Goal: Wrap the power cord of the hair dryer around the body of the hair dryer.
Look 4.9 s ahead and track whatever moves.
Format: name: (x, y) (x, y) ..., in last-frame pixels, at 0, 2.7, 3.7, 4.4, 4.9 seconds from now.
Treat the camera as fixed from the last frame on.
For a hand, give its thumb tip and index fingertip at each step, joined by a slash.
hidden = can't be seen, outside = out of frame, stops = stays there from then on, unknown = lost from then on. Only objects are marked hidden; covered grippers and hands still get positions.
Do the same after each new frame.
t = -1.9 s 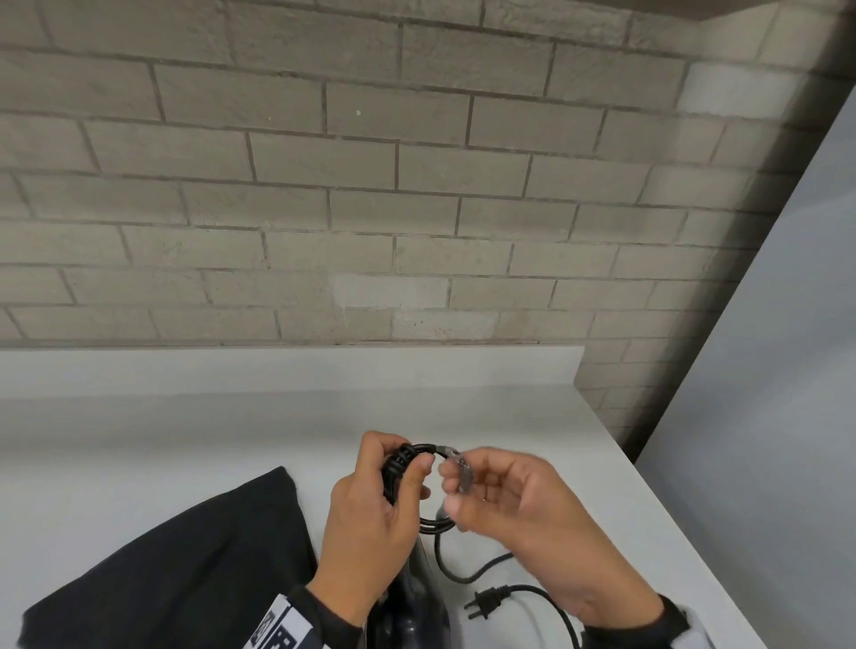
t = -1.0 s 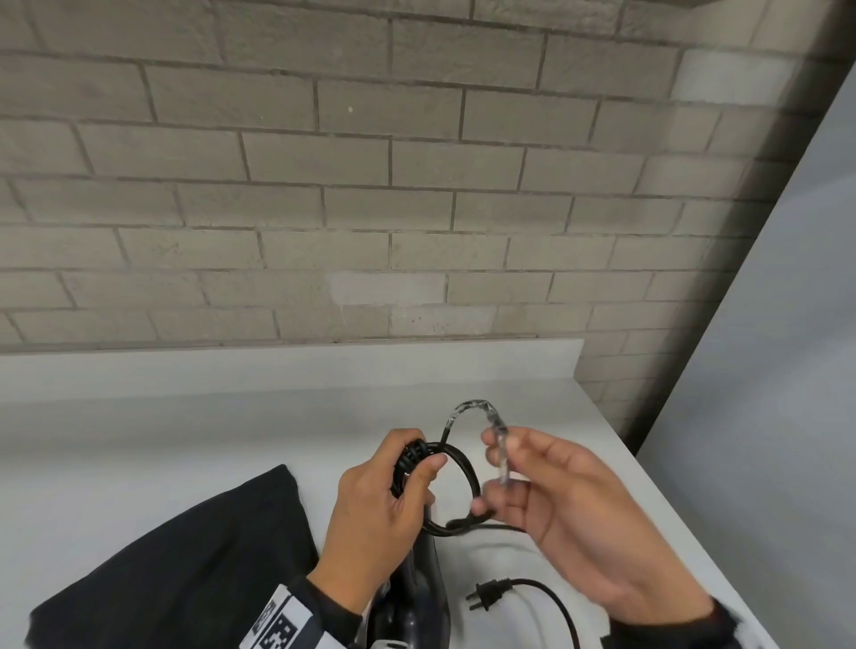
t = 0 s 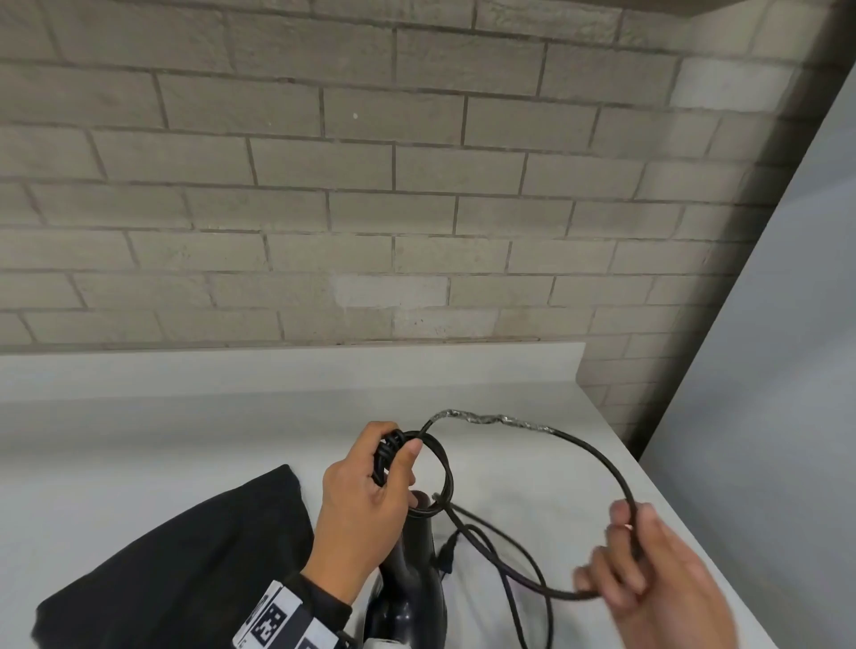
black hair dryer: (408, 595) (425, 563) (422, 554) (427, 543) (427, 548)
black power cord: (448, 488) (455, 472) (452, 471) (451, 476) (445, 466)
left hand: (417, 448)/(410, 438) (450, 442)/(439, 443) (442, 451)/(434, 435) (448, 444)/(446, 434) (432, 438)/(426, 431)
right hand: (647, 540)/(603, 527) (459, 596)/(453, 561) (472, 450)/(463, 416) (442, 442)/(430, 432) (434, 487)/(431, 474)

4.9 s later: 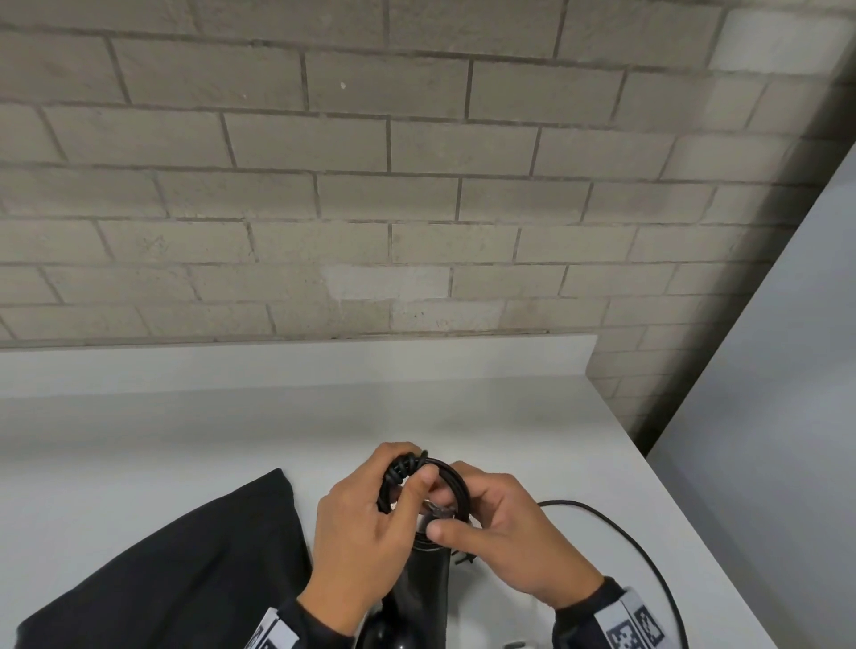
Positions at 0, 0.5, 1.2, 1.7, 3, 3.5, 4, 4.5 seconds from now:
black hair dryer: (419, 602) (428, 594) (432, 606) (429, 600) (433, 612) (428, 615) (421, 594) (416, 595)
black power cord: (441, 500) (435, 487) (437, 455) (451, 497) (478, 503) (472, 491) (445, 499) (447, 494)
left hand: (426, 472)/(421, 459) (425, 461)/(431, 470) (443, 469)/(442, 443) (438, 464)/(443, 451) (462, 480)/(460, 454) (449, 467)/(446, 448) (415, 442)/(410, 441) (433, 458)/(431, 448)
right hand: (429, 521)/(426, 507) (432, 506)/(426, 478) (436, 485)/(425, 482) (455, 467)/(457, 488) (547, 426)/(512, 445) (466, 539)/(450, 529) (584, 566)/(567, 570) (474, 530)/(486, 520)

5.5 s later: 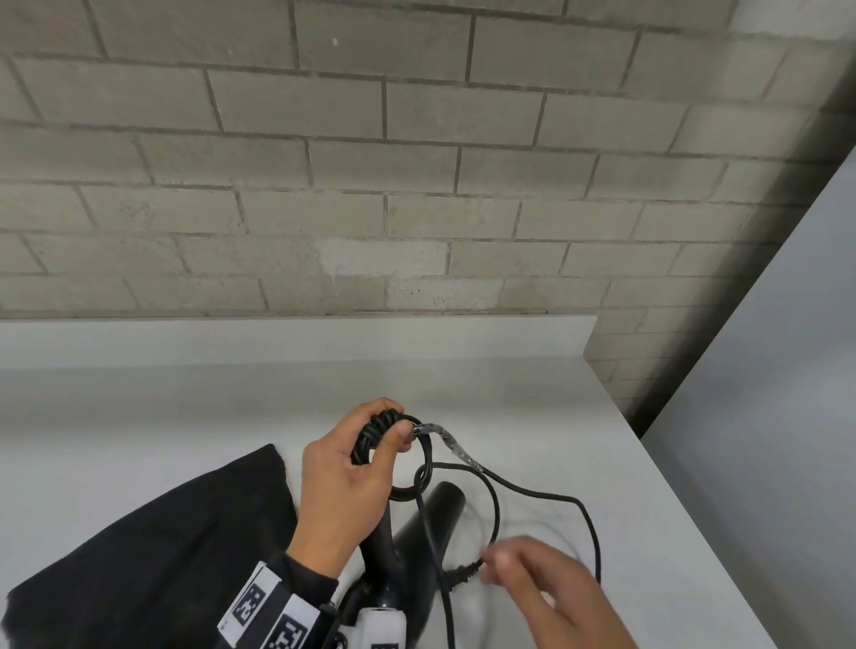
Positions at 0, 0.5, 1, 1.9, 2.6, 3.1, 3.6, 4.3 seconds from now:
black hair dryer: (405, 565) (406, 566) (408, 568) (416, 579) (416, 573) (430, 579) (432, 592) (429, 583)
black power cord: (427, 468) (432, 471) (436, 475) (463, 488) (453, 478) (476, 489) (471, 498) (466, 474)
left hand: (405, 425)/(406, 415) (409, 426)/(410, 415) (416, 430)/(417, 417) (433, 438)/(432, 421) (434, 439)/(434, 422) (485, 477)/(472, 455) (473, 472)/(469, 457) (454, 436)/(456, 396)

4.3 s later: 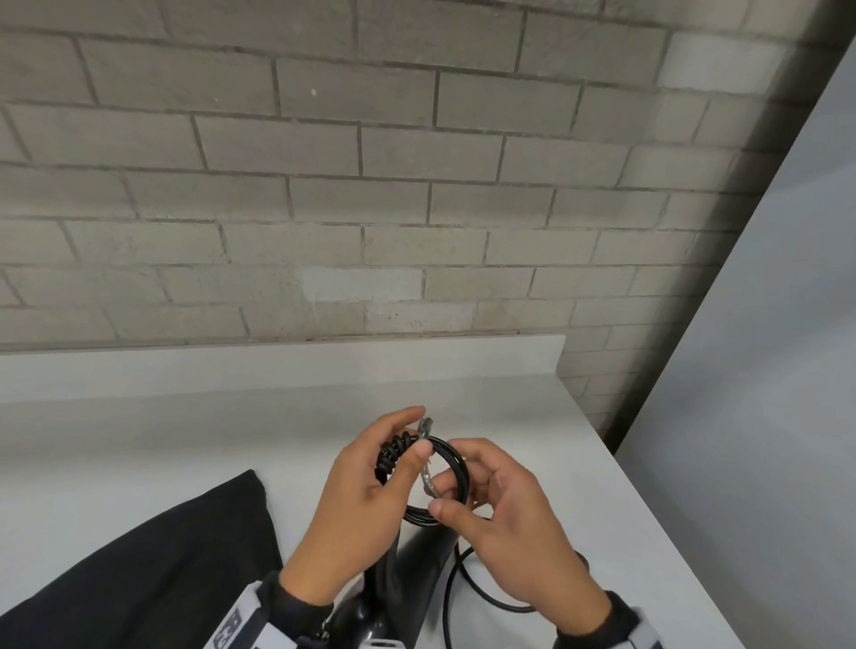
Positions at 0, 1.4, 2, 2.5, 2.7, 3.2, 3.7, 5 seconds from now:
black hair dryer: (405, 586) (411, 604) (411, 600) (411, 596) (412, 599) (407, 603) (414, 590) (422, 594)
black power cord: (439, 482) (443, 478) (452, 482) (458, 485) (466, 499) (457, 495) stops
left hand: (426, 446)/(429, 409) (439, 456)/(438, 430) (431, 451)/(437, 455) (426, 447)/(430, 450) (432, 452)/(440, 456) (425, 445)/(431, 448) stops
right hand: (431, 505)/(435, 452) (446, 504)/(430, 527) (454, 527)/(458, 518) (471, 504)/(465, 507) (538, 465)/(493, 497) (459, 539)/(447, 533) (575, 509)/(576, 492) (455, 598)/(453, 602)

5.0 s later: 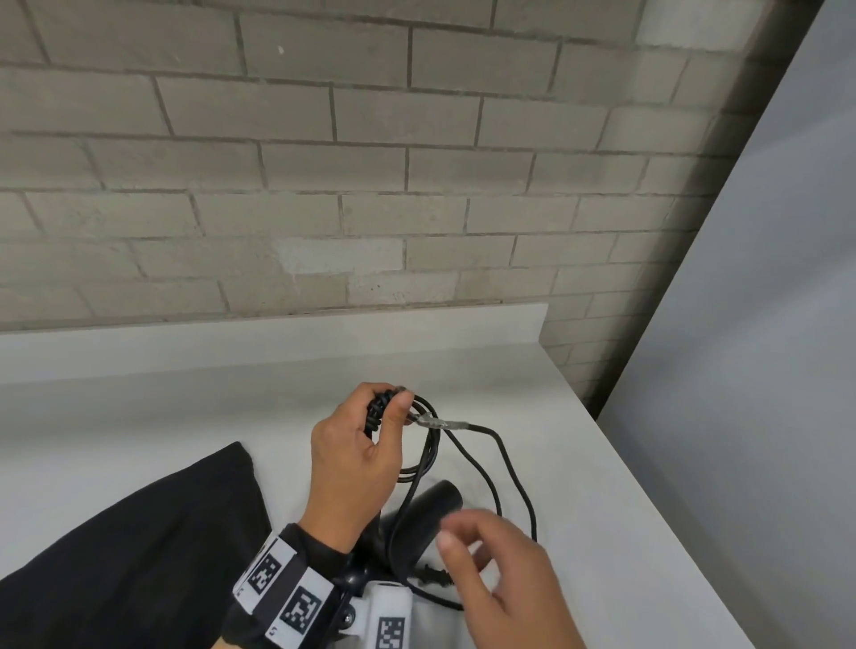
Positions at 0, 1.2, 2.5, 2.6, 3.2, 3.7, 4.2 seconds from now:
left hand: (407, 394)/(408, 401) (398, 391)/(399, 394) (405, 393)/(406, 392) (409, 396)/(409, 393) (411, 395)/(412, 397) (416, 401)/(418, 402) (417, 403)/(424, 408)
right hand: (432, 542)/(430, 546) (527, 609)/(524, 506) (537, 615)/(522, 617) (532, 608)/(498, 571) (490, 451)/(478, 482) (487, 520)/(504, 472) (487, 420)/(483, 421)

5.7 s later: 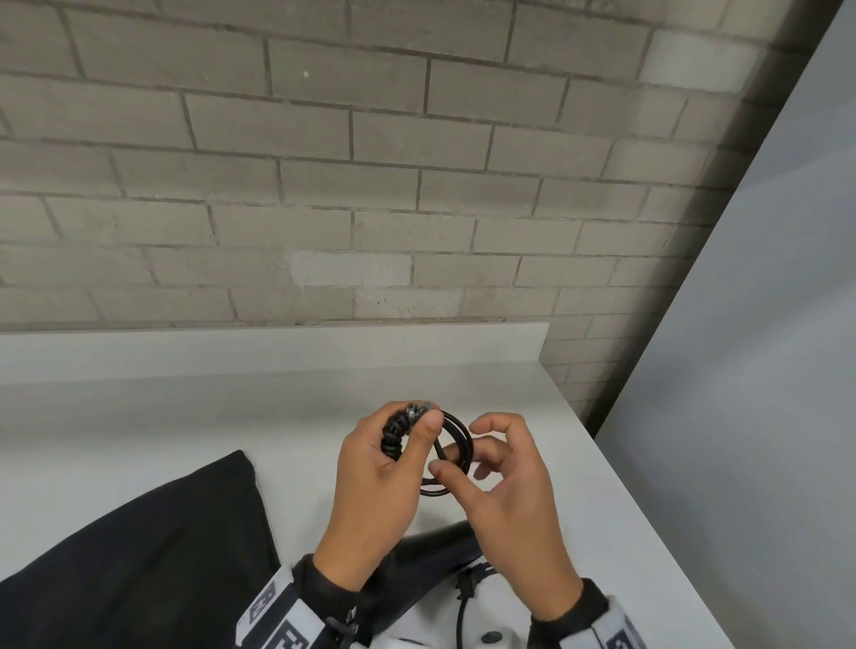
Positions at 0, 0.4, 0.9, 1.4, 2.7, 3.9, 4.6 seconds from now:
black power cord: (441, 452) (443, 451) (457, 472) (458, 468) (455, 475) (450, 469) (447, 458)
right hand: (434, 464)/(466, 435) (434, 468)/(427, 472) (475, 427)/(479, 457) (482, 459)/(464, 483) (595, 485)/(547, 484) (476, 558)/(466, 532) outside/(558, 628)

